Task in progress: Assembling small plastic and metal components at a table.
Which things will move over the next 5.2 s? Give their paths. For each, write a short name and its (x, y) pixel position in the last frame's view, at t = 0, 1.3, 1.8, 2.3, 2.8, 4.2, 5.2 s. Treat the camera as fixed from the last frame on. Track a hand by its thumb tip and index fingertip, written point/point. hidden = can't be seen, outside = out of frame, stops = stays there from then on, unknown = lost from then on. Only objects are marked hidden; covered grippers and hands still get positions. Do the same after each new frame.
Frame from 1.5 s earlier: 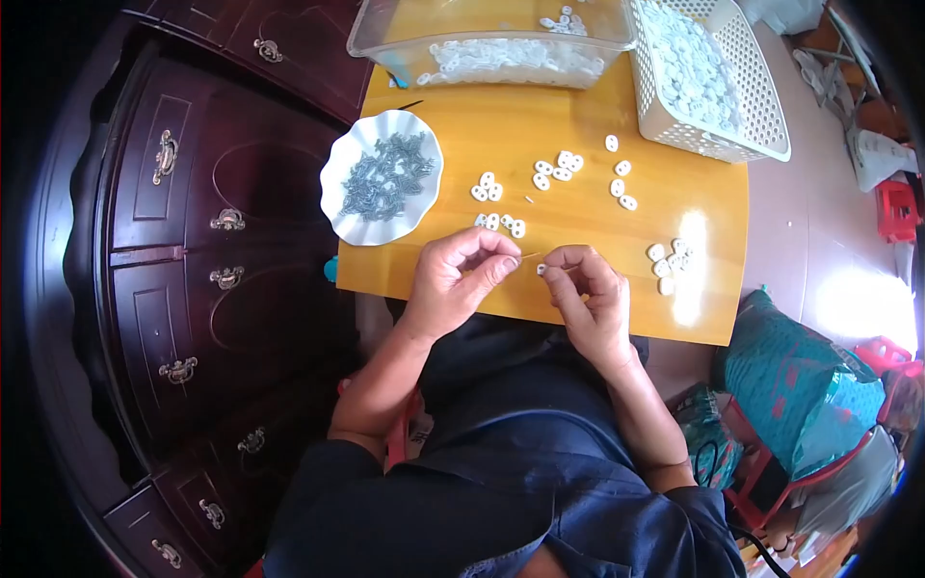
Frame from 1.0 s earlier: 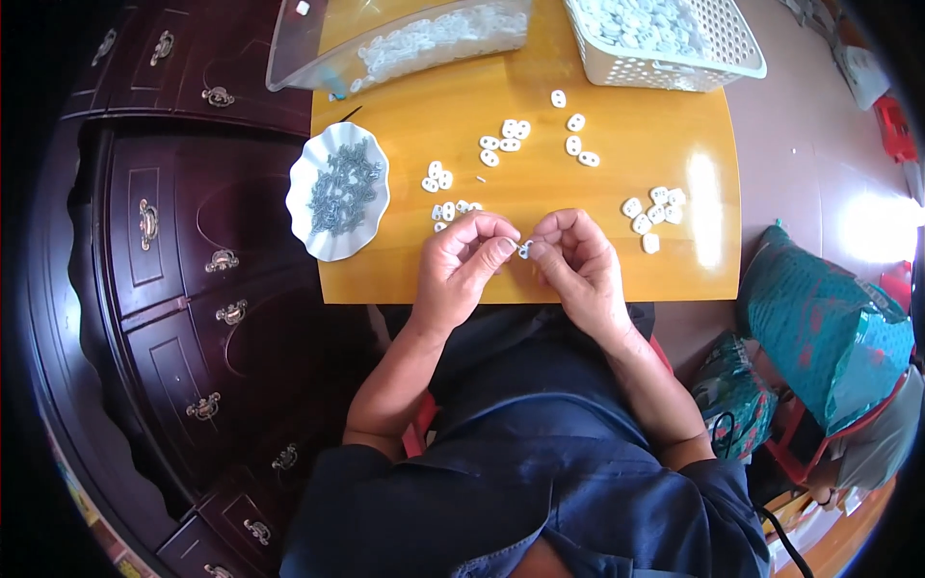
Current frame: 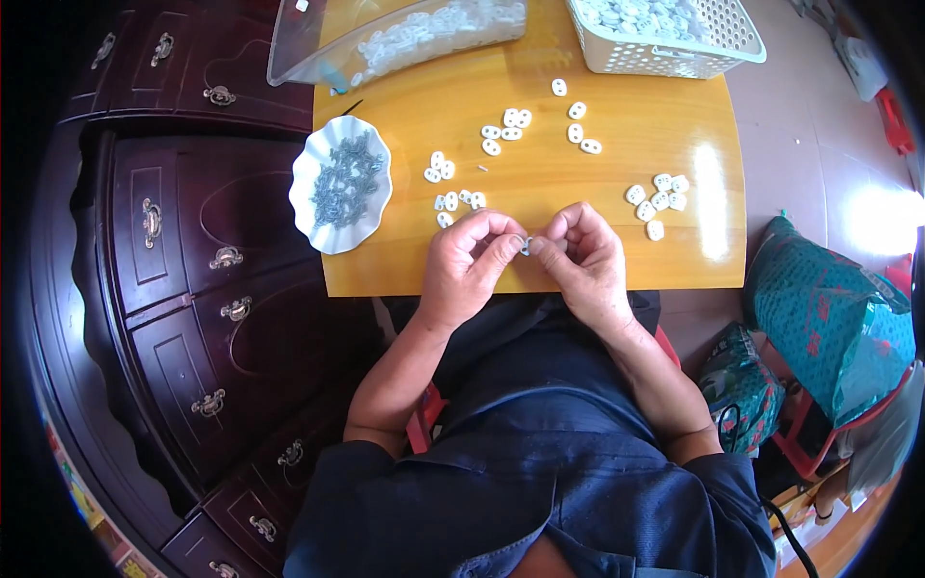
white plastic base piece with spring: (526, 247) (543, 230) (540, 234) (537, 239) (575, 278) (533, 383) (537, 379)
white two-hole plastic cover: (445, 220) (446, 229) (480, 227) (509, 241) hidden (510, 382) (515, 385)
left hand: (519, 239)/(516, 241) (455, 232)/(440, 225) (479, 232)/(486, 213) (510, 249)/(509, 229) (529, 312)/(529, 307) (506, 384)/(512, 361) (512, 387)/(521, 362)
right hand: (535, 242)/(549, 238) (552, 227)/(569, 222) (549, 229)/(563, 223) (548, 231)/(558, 226) (586, 272)/(598, 267) (544, 381)/(551, 367) (545, 375)/(553, 364)

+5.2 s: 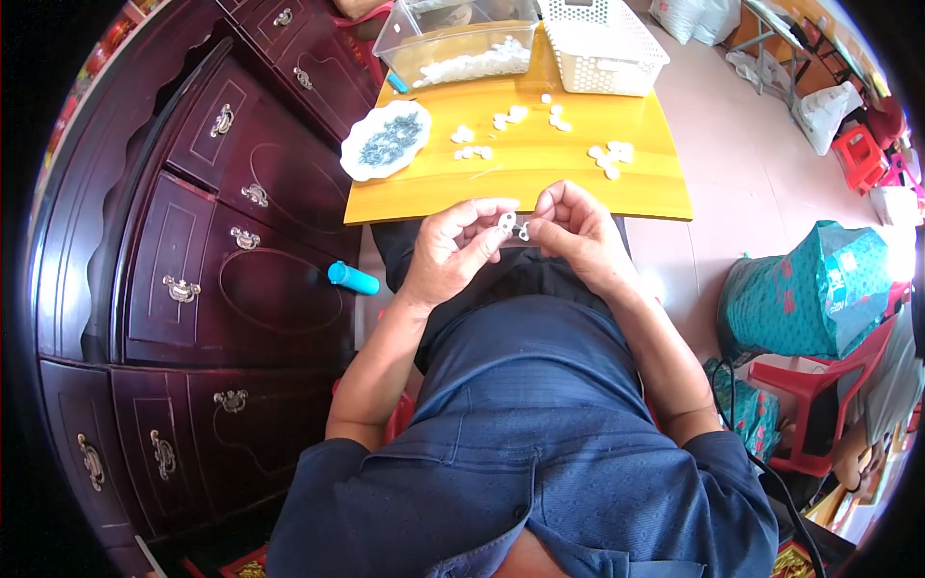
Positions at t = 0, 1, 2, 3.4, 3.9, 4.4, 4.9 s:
white plastic base piece with spring: (525, 233) (516, 232) (513, 230) (508, 231) (511, 229) (517, 222) (576, 197)
white two-hole plastic cover: (507, 221) (510, 226) (510, 226) (507, 229) (509, 228) (517, 222) (576, 197)
left hand: (504, 230)/(513, 208) (509, 234)/(516, 217) (506, 233)/(514, 213) (514, 243)/(512, 211) (513, 234)/(516, 213) (519, 227)/(520, 212) (494, 167)/(492, 161)
right hand: (532, 226)/(538, 214) (524, 225)/(531, 217) (521, 229)/(523, 215) (520, 220)/(512, 231) (521, 221)/(513, 230) (523, 217)/(519, 228) (582, 188)/(583, 195)

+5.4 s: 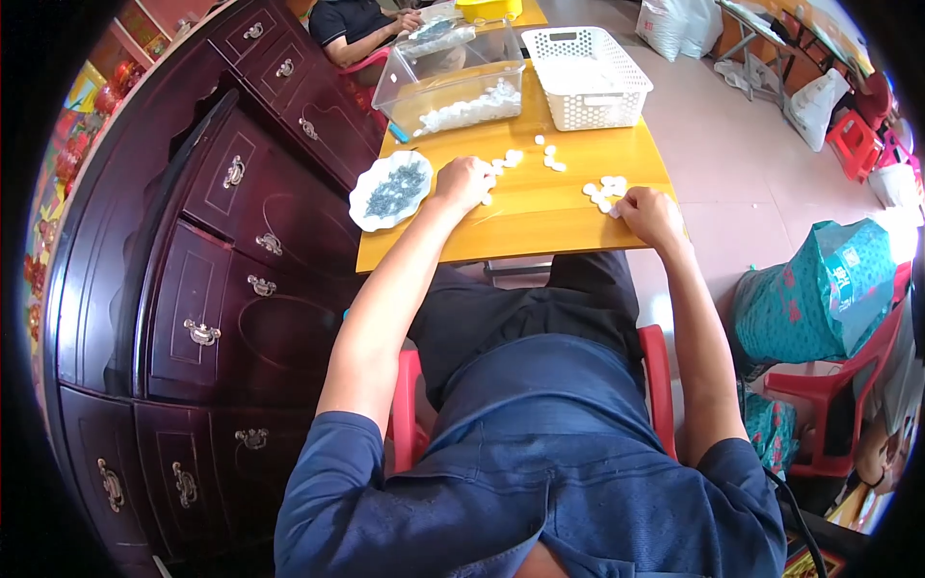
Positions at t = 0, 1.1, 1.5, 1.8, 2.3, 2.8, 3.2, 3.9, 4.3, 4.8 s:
left hand: (492, 178)/(492, 179) (431, 232)/(433, 236) (443, 235)/(443, 240) (471, 242)/(471, 245) (483, 243)/(485, 243) (495, 248)/(497, 249) (494, 249)/(495, 248) (483, 245)/(484, 248) (489, 252)/(490, 254) (489, 254)/(489, 253)
right hand: (620, 204)/(625, 207) (473, 197)/(481, 193) (481, 186)/(487, 184) (515, 199)/(519, 195) (511, 238)/(506, 240) (508, 239)/(503, 252) (506, 248)/(503, 258) (507, 246)/(501, 251) (506, 254)/(498, 254) (503, 253)/(497, 254)

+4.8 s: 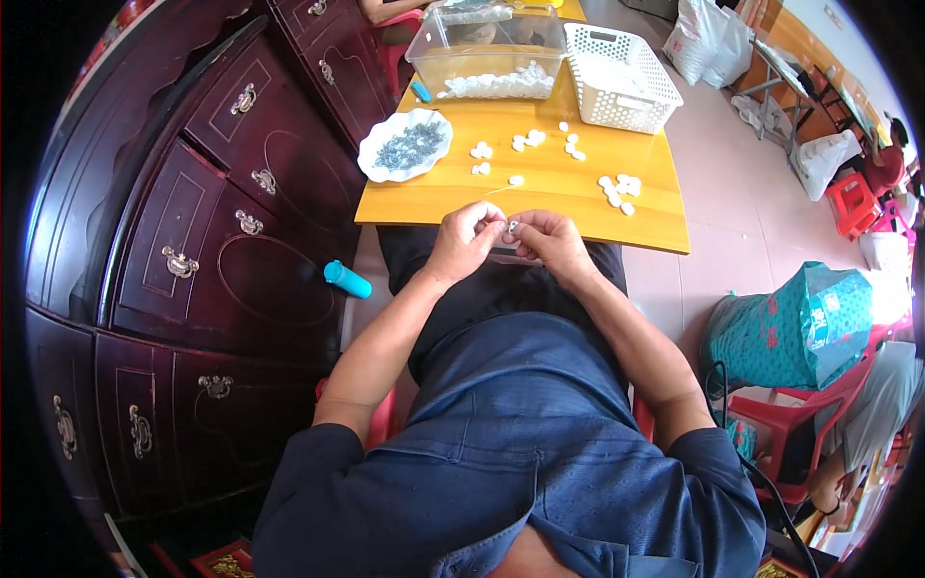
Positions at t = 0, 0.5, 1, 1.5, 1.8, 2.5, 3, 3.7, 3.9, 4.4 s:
white plastic base piece: (512, 227) (512, 227) (511, 230) (511, 229) (521, 213) (543, 199) (529, 206) stops
white two-hole plastic cover: (516, 181) (516, 181) (516, 181) (516, 181) (516, 181) (511, 175) (504, 196) (514, 205) stops
left hand: (502, 225)/(501, 225) (500, 226)/(498, 224) (501, 226)/(500, 222) (502, 226)/(501, 222) (493, 207)/(494, 203) (513, 172)/(507, 172) (504, 198)/(506, 196) (512, 211)/(514, 198) (511, 209)/(513, 197) (497, 203)/(500, 194)
right hand: (516, 227)/(509, 228) (515, 228)/(508, 228) (515, 230)/(510, 230) (516, 228)/(511, 227) (523, 216)/(516, 213) (548, 201)/(542, 194) (536, 209)/(530, 202) stops

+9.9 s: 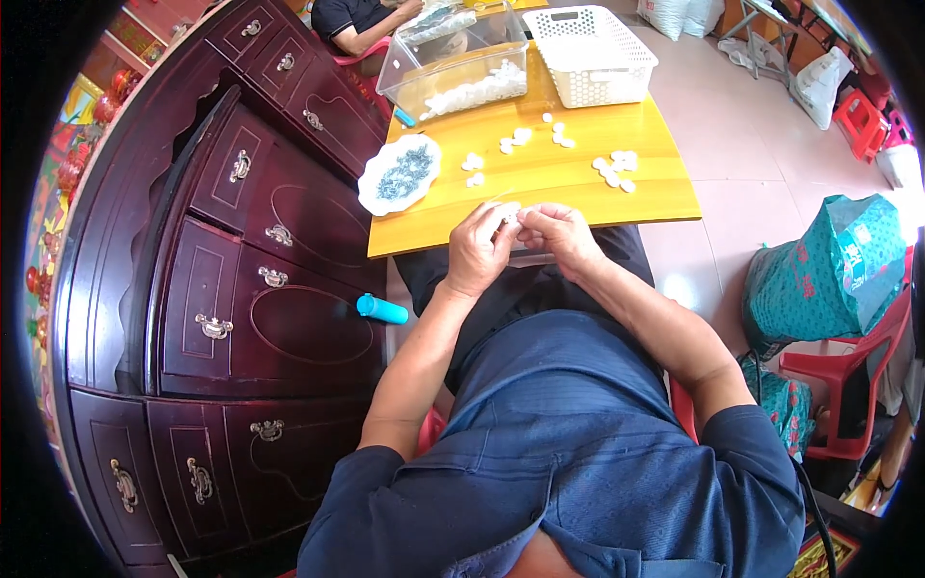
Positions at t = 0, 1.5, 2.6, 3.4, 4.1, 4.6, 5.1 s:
left hand: (515, 219)/(515, 209) (472, 182)/(468, 185) (521, 206)/(519, 207) (421, 183)/(416, 185) stops
right hand: (522, 215)/(517, 220) (598, 173)/(605, 176) (532, 205)/(532, 204) (533, 213)/(535, 212) stops

